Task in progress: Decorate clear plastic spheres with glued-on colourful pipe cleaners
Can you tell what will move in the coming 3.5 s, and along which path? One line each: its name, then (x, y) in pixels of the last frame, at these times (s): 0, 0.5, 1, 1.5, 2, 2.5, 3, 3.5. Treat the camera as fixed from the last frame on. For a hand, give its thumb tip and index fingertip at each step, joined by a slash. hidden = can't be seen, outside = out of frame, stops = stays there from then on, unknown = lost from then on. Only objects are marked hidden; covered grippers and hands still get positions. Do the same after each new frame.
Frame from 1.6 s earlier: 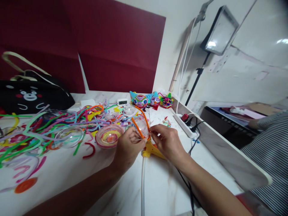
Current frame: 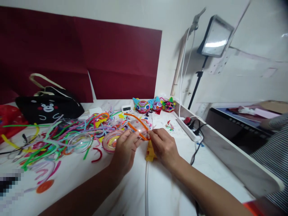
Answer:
left hand: (142, 131)/(138, 131) (145, 124)/(142, 126) (145, 126)/(140, 126) (137, 120)/(134, 120) (139, 121)/(135, 123) (141, 123)/(137, 124) (142, 123)/(137, 123) (137, 121)/(136, 121)
right hand: (152, 137)/(146, 134) (152, 140)/(144, 134) (151, 140)/(143, 134) (146, 132)/(149, 132) (145, 133)/(148, 133) (148, 130)/(151, 133) (152, 130)/(157, 126) (153, 131)/(157, 126)

